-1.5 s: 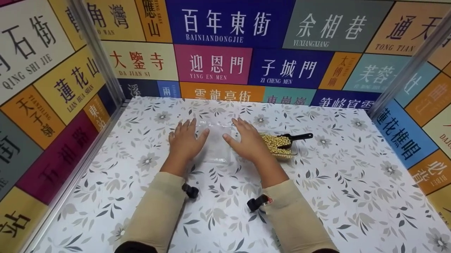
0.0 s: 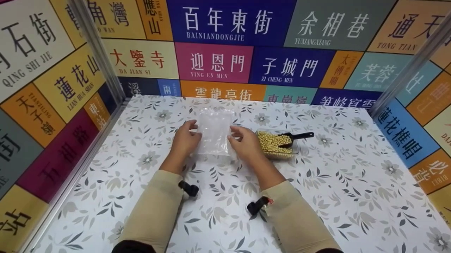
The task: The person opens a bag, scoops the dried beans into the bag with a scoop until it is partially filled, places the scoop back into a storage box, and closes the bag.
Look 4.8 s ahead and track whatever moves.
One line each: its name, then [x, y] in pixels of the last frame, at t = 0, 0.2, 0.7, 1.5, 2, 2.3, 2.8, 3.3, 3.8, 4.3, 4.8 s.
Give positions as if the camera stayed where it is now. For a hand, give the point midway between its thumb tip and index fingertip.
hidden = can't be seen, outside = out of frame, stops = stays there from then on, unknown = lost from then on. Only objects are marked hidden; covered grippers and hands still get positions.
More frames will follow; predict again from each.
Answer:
clear plastic zip bag: [214, 132] [215, 131] [222, 130] [251, 130] [251, 136] [250, 138] [252, 143] [254, 147] [256, 146] [256, 146] [254, 150]
left hand: [203, 123] [203, 122] [209, 117] [236, 117] [238, 121] [237, 120] [246, 118] [259, 117] [259, 116] [260, 118] [260, 121]
right hand: [234, 128] [236, 126] [244, 120] [275, 120] [276, 121] [274, 122] [270, 120] [267, 116] [265, 115] [263, 118] [260, 120]

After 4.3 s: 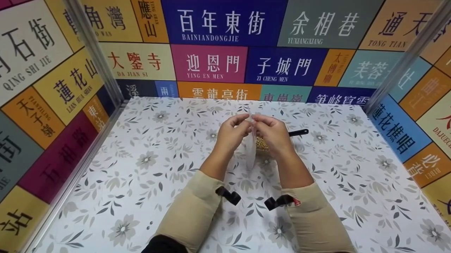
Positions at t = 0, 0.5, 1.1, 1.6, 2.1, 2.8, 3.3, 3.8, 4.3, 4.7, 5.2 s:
clear plastic zip bag: [251, 143] [249, 147] [250, 148] [251, 146] [252, 142] [251, 132] [253, 131] [253, 133] [254, 132] [254, 133] [252, 135]
left hand: [254, 115] [254, 119] [255, 123] [254, 122] [250, 122] [239, 119] [249, 117] [255, 125] [256, 125] [257, 125] [253, 122]
right hand: [258, 116] [254, 118] [257, 121] [259, 121] [261, 120] [272, 119] stops

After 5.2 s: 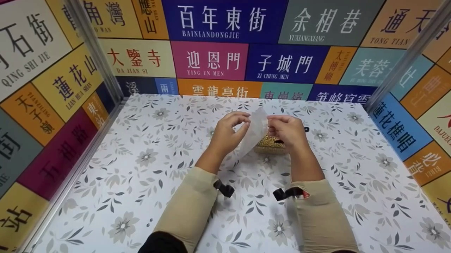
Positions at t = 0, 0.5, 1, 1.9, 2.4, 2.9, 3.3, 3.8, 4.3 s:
black plastic scoop: [307, 129] [307, 129] [307, 129] [284, 135] [282, 135] [281, 135] [280, 136] [281, 134] [282, 130]
right hand: [273, 117] [273, 116] [280, 111] [294, 123] [293, 127] [292, 129] [294, 131] [294, 130] [296, 127]

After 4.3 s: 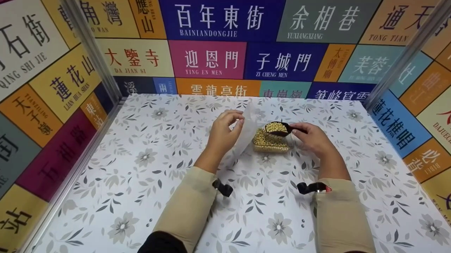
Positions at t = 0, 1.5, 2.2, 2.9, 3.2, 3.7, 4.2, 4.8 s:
black plastic scoop: [280, 129] [262, 109] [253, 109] [251, 105] [252, 104] [270, 111] [282, 131] [280, 137]
left hand: [248, 117] [250, 115] [245, 111] stops
right hand: [295, 125] [282, 104] [277, 101] [278, 98] [280, 99] [293, 108] [302, 127] [299, 133]

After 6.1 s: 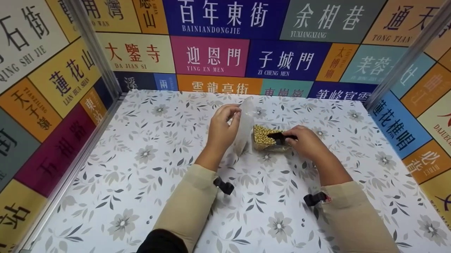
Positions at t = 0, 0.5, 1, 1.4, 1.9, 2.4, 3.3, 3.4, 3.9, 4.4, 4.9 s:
black plastic scoop: [280, 138] [278, 138] [277, 138] [277, 138] [276, 138] [277, 137] [285, 122] [285, 120] [277, 108] [262, 104] [261, 103]
right hand: [289, 133] [287, 134] [286, 134] [286, 134] [287, 133] [291, 132] [301, 120] [301, 119] [294, 105] [279, 98] [277, 97]

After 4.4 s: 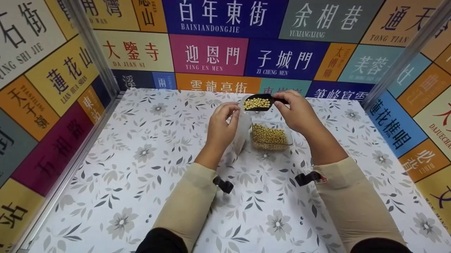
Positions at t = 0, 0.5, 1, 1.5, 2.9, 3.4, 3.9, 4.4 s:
black plastic scoop: [261, 103] [260, 102] [260, 101] [274, 104] [282, 127] [277, 130] [275, 130] [272, 130]
right hand: [278, 97] [276, 96] [276, 95] [291, 99] [295, 121] [289, 124] [285, 125] [283, 125]

